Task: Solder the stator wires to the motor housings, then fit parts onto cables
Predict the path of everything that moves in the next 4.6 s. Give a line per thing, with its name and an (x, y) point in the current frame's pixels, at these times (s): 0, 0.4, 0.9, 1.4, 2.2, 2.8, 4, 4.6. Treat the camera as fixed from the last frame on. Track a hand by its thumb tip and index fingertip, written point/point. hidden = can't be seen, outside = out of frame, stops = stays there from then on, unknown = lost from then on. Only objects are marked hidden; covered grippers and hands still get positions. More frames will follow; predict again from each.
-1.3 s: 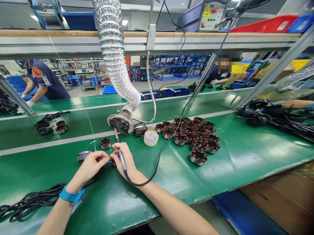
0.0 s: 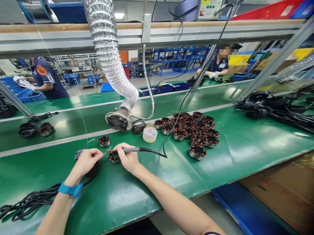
soldering iron: (128, 149) (124, 155) (124, 155) (125, 154) (127, 152) (116, 153) (115, 155) (127, 159)
right hand: (118, 147)/(114, 151) (114, 151)/(110, 156) (114, 152)/(109, 155) (114, 151)/(110, 155) (117, 149)/(113, 153) (111, 150)/(105, 143) (110, 153)/(105, 145) (117, 154)/(112, 159)

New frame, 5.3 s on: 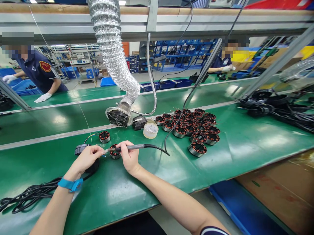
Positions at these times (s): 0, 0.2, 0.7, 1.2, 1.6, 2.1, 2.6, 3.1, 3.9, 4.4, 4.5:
right hand: (122, 143)/(116, 148) (123, 142)/(117, 147) (121, 144)/(116, 148) (118, 147)/(112, 150) (118, 147)/(112, 151) (119, 146)/(113, 150) stops

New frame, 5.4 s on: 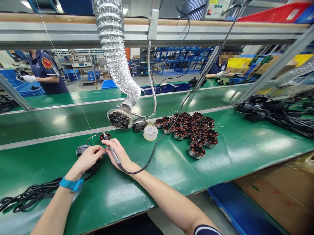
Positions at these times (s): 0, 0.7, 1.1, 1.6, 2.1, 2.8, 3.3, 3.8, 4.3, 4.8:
soldering iron: (113, 152) (115, 155) (109, 158) (118, 155) (119, 153) (132, 154) (128, 156) (128, 154) (131, 153) (127, 152)
right hand: (108, 149)/(102, 142) (110, 154)/(105, 145) (108, 156)/(98, 151) (110, 159)/(108, 143) (110, 157)/(112, 141) (123, 147)/(117, 150) (119, 150)/(114, 153) (120, 148)/(114, 152) (122, 146)/(116, 149) (121, 144)/(116, 141)

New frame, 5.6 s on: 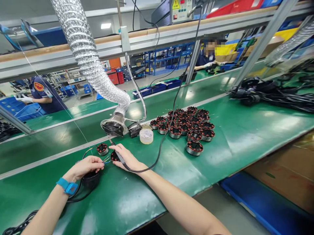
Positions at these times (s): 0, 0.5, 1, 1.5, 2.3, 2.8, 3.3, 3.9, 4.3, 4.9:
soldering iron: (119, 155) (118, 156) (118, 158) (116, 159) (119, 159) (125, 156) (123, 159) (123, 158) (122, 153) (118, 159)
copper-wound stator: (115, 157) (115, 157) (115, 158) (114, 159) (115, 159) (114, 160) (101, 139) (90, 121) (98, 121) (88, 125)
copper-wound stator: (103, 149) (103, 149) (103, 149) (103, 149) (103, 149) (101, 149) hidden hidden hidden (82, 125)
black motor housing with cable: (79, 166) (79, 166) (79, 166) (79, 166) (79, 166) (79, 166) (79, 153) (79, 142) (79, 136) (73, 138)
black motor housing with cable: (91, 180) (92, 179) (91, 179) (91, 180) (90, 177) hidden hidden (79, 142) (78, 141) (75, 138)
left hand: (106, 166)/(103, 169) (109, 163)/(103, 169) (106, 161)/(103, 166) (110, 159)/(106, 164) (71, 143)/(78, 145) (117, 163)/(113, 153) unknown
right hand: (114, 163)/(109, 148) (114, 164)/(108, 149) (113, 164)/(108, 150) (112, 166)/(107, 151) (108, 164)/(108, 148) (119, 150)/(117, 140) (114, 153)/(114, 142) (118, 154)/(114, 144) (119, 154)/(115, 145) (114, 157)/(109, 149)

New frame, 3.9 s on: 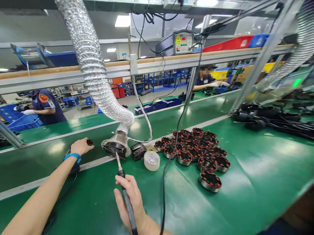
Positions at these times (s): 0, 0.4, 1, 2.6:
soldering iron: (127, 197) (125, 188) (120, 198) (162, 140)
copper-wound stator: (90, 142) (98, 141) (88, 149) (88, 149)
black motor housing with cable: (74, 163) (74, 155) (66, 158) (66, 158)
left hand: (94, 145)/(89, 143) (102, 142)/(99, 139) (53, 204)/(51, 200) unknown
right hand: (120, 190)/(116, 177) (121, 188)/(117, 176) (115, 194)/(110, 184) (159, 135)/(157, 139)

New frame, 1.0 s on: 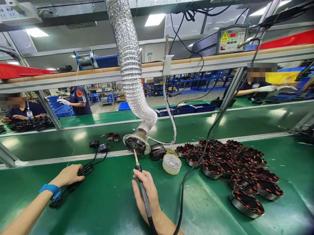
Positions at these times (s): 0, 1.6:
soldering iron: (142, 186) (189, 144)
right hand: (137, 181)/(134, 171) (186, 139)/(181, 143)

